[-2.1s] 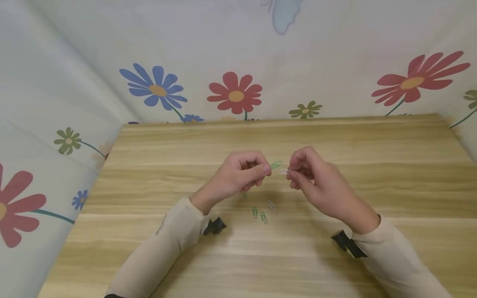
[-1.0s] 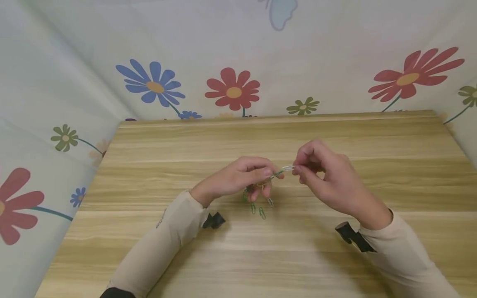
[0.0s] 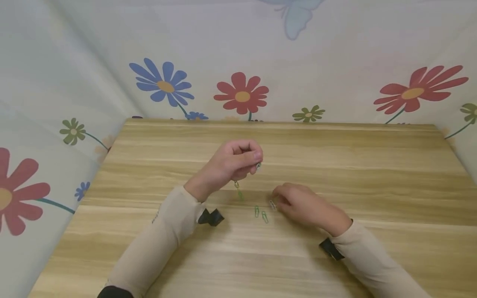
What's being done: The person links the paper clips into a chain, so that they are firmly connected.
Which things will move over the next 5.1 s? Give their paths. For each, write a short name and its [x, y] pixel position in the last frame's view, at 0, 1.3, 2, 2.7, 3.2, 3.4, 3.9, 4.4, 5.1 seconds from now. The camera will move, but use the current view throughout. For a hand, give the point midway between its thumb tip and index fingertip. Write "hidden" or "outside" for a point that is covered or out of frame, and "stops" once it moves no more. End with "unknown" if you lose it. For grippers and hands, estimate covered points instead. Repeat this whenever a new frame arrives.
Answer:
paper clip chain: [237, 182] [237, 181] [243, 184] [250, 191] [254, 193] [255, 193] [255, 196] [237, 182] [241, 174]
white paper clip: [259, 165] [272, 163] [275, 166] [281, 170] [285, 171] [284, 173] [279, 176] hidden hidden
white paper clip: [273, 205] [286, 194] [286, 175] [290, 168] [297, 166] [296, 167] [287, 172] [268, 151] [262, 146]
left hand: [257, 161] [261, 157] [265, 161] [275, 164] [278, 169] [280, 171] [273, 177] [256, 159] [252, 153]
right hand: [269, 198] [285, 193] [283, 172] [290, 166] [297, 163] [297, 164] [286, 170] [263, 200] [261, 215]

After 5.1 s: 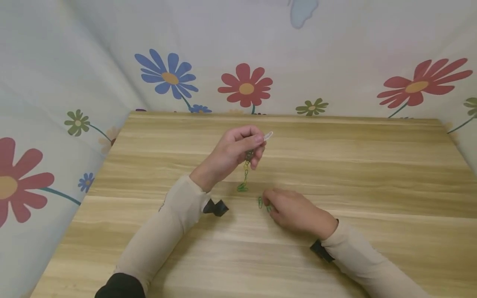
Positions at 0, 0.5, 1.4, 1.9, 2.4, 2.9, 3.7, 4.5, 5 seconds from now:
paper clip chain: [247, 165] [250, 159] [250, 159] [249, 160] [248, 161] [248, 164] [245, 164] [253, 164] [235, 172]
white paper clip: [268, 136] [264, 130] [268, 136] [268, 134] [266, 137] [262, 151] [270, 144] hidden hidden
green paper clip: [269, 208] [272, 187] [280, 134] [276, 134] [273, 137] [273, 145] [281, 148] hidden hidden
left hand: [257, 144] [257, 136] [257, 138] [257, 137] [254, 137] [263, 146] [261, 142] [264, 143] [259, 153]
right hand: [265, 206] [267, 207] [274, 138] [271, 138] [272, 141] [272, 144] [282, 148] [268, 150] [266, 159]

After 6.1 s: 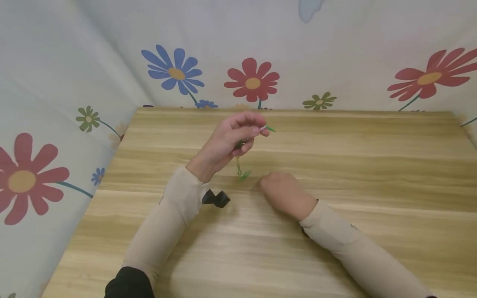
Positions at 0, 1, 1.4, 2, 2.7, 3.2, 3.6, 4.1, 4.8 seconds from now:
paper clip chain: [238, 159] [241, 164] [241, 165] [245, 164] [248, 169] [251, 164] [259, 171] [250, 167] [247, 168]
green paper clip: hidden [281, 135] [278, 139] [294, 138] hidden hidden hidden hidden hidden
left hand: [257, 129] [260, 135] [260, 135] [266, 135] [270, 138] [272, 138] [280, 148] [271, 145] [267, 143]
right hand: [264, 189] [280, 135] [276, 139] [289, 140] [275, 148] [306, 122] [300, 128] [310, 129] [280, 149]

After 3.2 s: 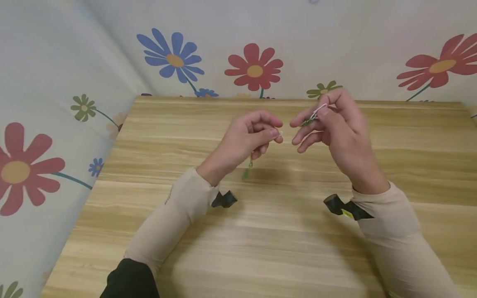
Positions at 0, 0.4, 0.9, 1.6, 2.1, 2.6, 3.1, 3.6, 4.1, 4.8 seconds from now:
paper clip chain: [253, 157] [261, 165] [251, 160] [249, 161] [266, 147] [265, 145] [261, 144] [250, 157] [247, 178] [255, 176]
left hand: [275, 130] [283, 141] [273, 137] [269, 136] [269, 146] [270, 145] [270, 144] [268, 117] [256, 128] [243, 180]
right hand: [312, 113] [305, 119] [316, 120] [283, 142] [280, 142] [289, 141] [281, 141] [283, 138] [279, 141] [292, 134]

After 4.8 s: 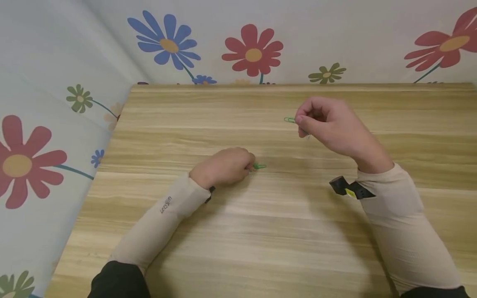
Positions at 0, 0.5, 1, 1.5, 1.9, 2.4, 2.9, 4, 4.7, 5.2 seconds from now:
paper clip chain: [255, 166] [249, 163] [247, 169] [247, 166] [252, 140] [254, 148] [281, 139] [287, 119] [296, 117] [316, 124]
left hand: [243, 170] [239, 152] [235, 162] [239, 152] [231, 128] [249, 118] [276, 106] [291, 107] [282, 108] [290, 129]
right hand: [292, 122] [279, 134] [264, 151] [261, 153] [265, 150] [266, 132] [290, 116] [306, 108] [311, 124] [355, 107]

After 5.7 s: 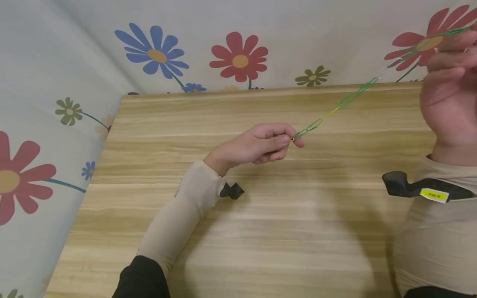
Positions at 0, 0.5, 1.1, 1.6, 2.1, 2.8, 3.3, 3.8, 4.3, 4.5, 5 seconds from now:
paper clip chain: [350, 99] [356, 100] [348, 104] [299, 140] [287, 135] [287, 141] [292, 143] [296, 143] [301, 139] [305, 142] [312, 138]
left hand: [290, 143] [284, 143] [266, 125] [266, 116] [273, 103] [271, 110] [270, 110] [279, 110] [280, 108] [292, 116] [287, 116]
right hand: [474, 34] [469, 44] [437, 50] [316, 96] [283, 111] [288, 112] [289, 117] [290, 115] [297, 114] [302, 114] [320, 106]

